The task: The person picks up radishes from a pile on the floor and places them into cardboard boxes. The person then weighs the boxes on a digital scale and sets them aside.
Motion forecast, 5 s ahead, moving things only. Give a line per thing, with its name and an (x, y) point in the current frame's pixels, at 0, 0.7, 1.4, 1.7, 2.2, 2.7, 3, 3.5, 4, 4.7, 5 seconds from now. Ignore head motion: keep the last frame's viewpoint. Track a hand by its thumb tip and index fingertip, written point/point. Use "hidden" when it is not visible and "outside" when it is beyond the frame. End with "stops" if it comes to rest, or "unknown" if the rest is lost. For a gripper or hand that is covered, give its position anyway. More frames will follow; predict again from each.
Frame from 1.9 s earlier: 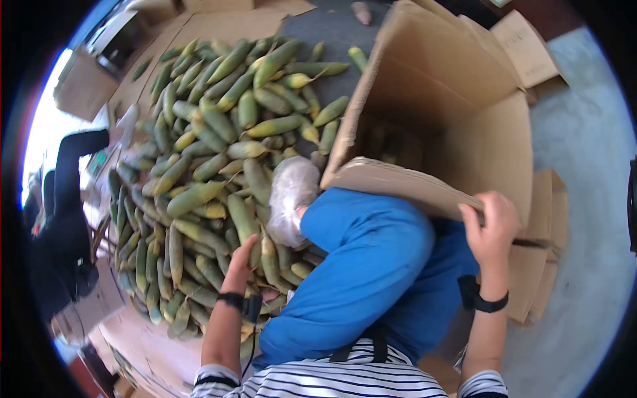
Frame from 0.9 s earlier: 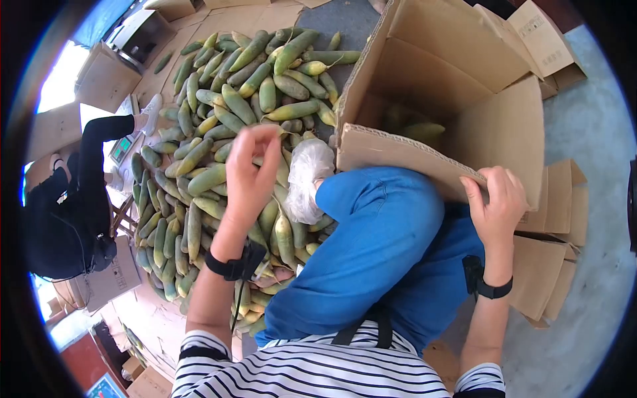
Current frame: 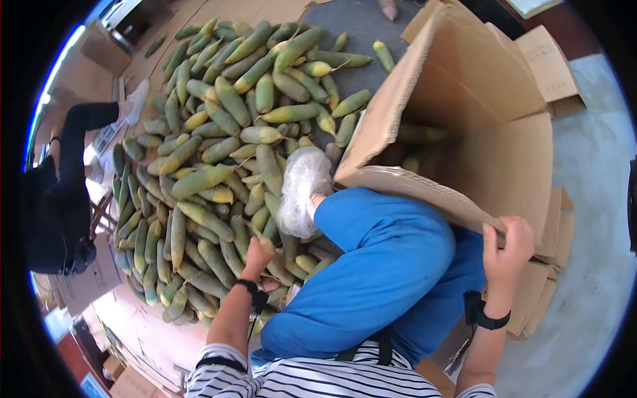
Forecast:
large open cardboard box: (453, 134) (489, 156) (447, 143) (441, 136) (446, 136) (470, 139) (491, 151) (501, 168) (496, 191) (452, 149) (443, 132)
green radish with pale tip and long root: (276, 267) (512, 161) hidden hidden hidden hidden hidden hidden hidden hidden hidden
long green radish: (282, 224) (282, 224) (282, 224) (279, 217) (284, 227) (290, 139) (463, 120) (420, 128) stops
left hand: (271, 252)/(258, 242) (383, 122)/(377, 88) (296, 251)/(279, 245) (296, 235)/(278, 234) (293, 229)/(286, 235) (295, 225)/(272, 183) (464, 203)/(495, 133) (269, 302)/(260, 284) (250, 311)/(241, 298) (257, 246)/(252, 242) (256, 200)/(247, 188)
right hand: (485, 221)/(499, 224) (487, 228)/(503, 234) (485, 225)/(498, 228) (487, 221)/(500, 222) (487, 218)/(500, 220) (484, 226)/(499, 229) (489, 228)/(502, 230) (487, 240)/(501, 245) (486, 240)/(498, 246) (485, 229)/(498, 231) (483, 231)/(496, 232)

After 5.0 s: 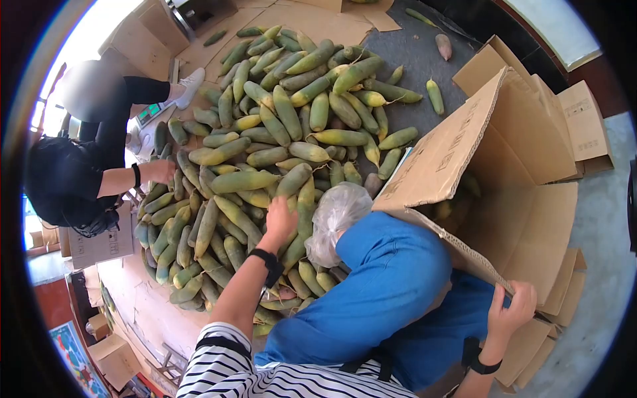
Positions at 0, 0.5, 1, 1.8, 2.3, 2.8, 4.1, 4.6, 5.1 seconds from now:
large open cardboard box: (483, 189) (476, 185) (507, 195) (492, 198) (476, 190) (483, 183) (479, 186) (473, 183) (487, 184)
dusty green radish: (293, 182) (298, 176) (275, 224) hidden hidden hidden hidden hidden hidden
thick green radish: (244, 181) (244, 181) (244, 181) (244, 181) (244, 181) (244, 181) (244, 181) (244, 187) (283, 223)
left hand: (295, 213)/(288, 200) (302, 182)/(308, 171) (267, 225)/(255, 212) (292, 213)/(286, 211) (309, 229)/(293, 221) (310, 222)/(293, 217) (260, 204)/(256, 187) (248, 185)/(247, 177) (296, 244)/(278, 219)

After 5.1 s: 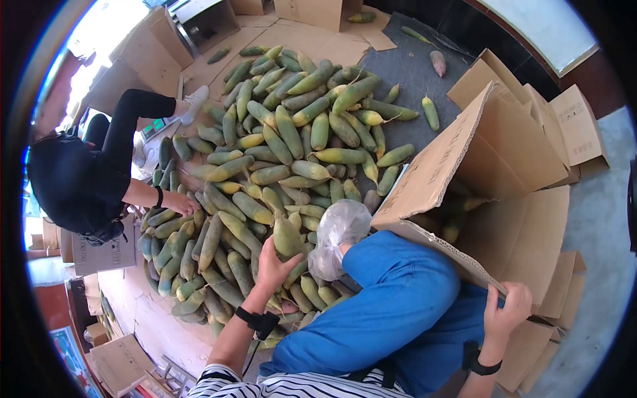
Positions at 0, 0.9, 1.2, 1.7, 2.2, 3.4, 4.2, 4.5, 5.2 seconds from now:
large open cardboard box: (478, 194) (475, 202) (470, 199) (473, 199) (489, 200) (475, 208) (484, 204) (483, 205) (477, 209)
long yellow-green radish: (242, 232) (242, 232) (242, 232) (253, 240) (413, 200) hidden hidden hidden hidden
slender green radish: hidden hidden hidden hidden hidden (259, 264) (503, 211) (491, 254) hidden
left hand: (299, 256)/(283, 233) (320, 230)/(314, 214) (269, 248)/(258, 238) (269, 247)/(265, 240) (364, 307)/(389, 274) (271, 279)/(263, 283) (489, 270)/(484, 237) (424, 309)/(438, 286) (397, 298)/(407, 280)
right hand: (491, 284)/(503, 286) (492, 286)/(503, 288) (493, 288)/(503, 291) (494, 287)/(503, 289) (490, 287)/(504, 293) (493, 282)/(504, 286) (494, 288)/(507, 294) (495, 289)/(507, 296) (485, 328)/(494, 321)

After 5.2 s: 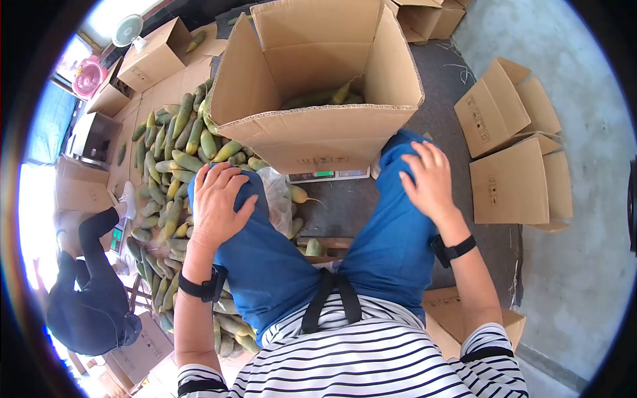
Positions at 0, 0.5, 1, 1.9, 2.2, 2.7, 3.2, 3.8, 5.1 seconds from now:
empty cardboard box: (468, 323) (468, 323) (468, 323) (468, 323) (477, 346) (480, 351) (446, 370) (474, 377) (474, 377)
right hand: (405, 172)/(408, 158) (401, 181)/(403, 166) (405, 188)/(406, 171) (434, 272)/(438, 264) (422, 299)/(424, 297) (427, 309)/(428, 308) (395, 363)/(399, 363) (410, 294)/(411, 288) (452, 79)/(450, 98)

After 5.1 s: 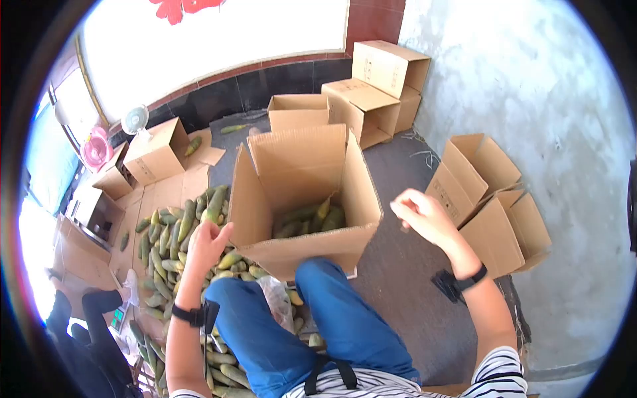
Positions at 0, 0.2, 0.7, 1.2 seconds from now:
large open cardboard box: (304, 204) (305, 204) (320, 206) (424, 268)
left hand: (229, 226)/(218, 235) (242, 212)/(227, 218) (255, 220)/(252, 223) (386, 249)/(377, 246)
right hand: (395, 202)/(398, 212) (358, 179)/(378, 181) (385, 198)/(394, 203) (486, 302)/(486, 309)

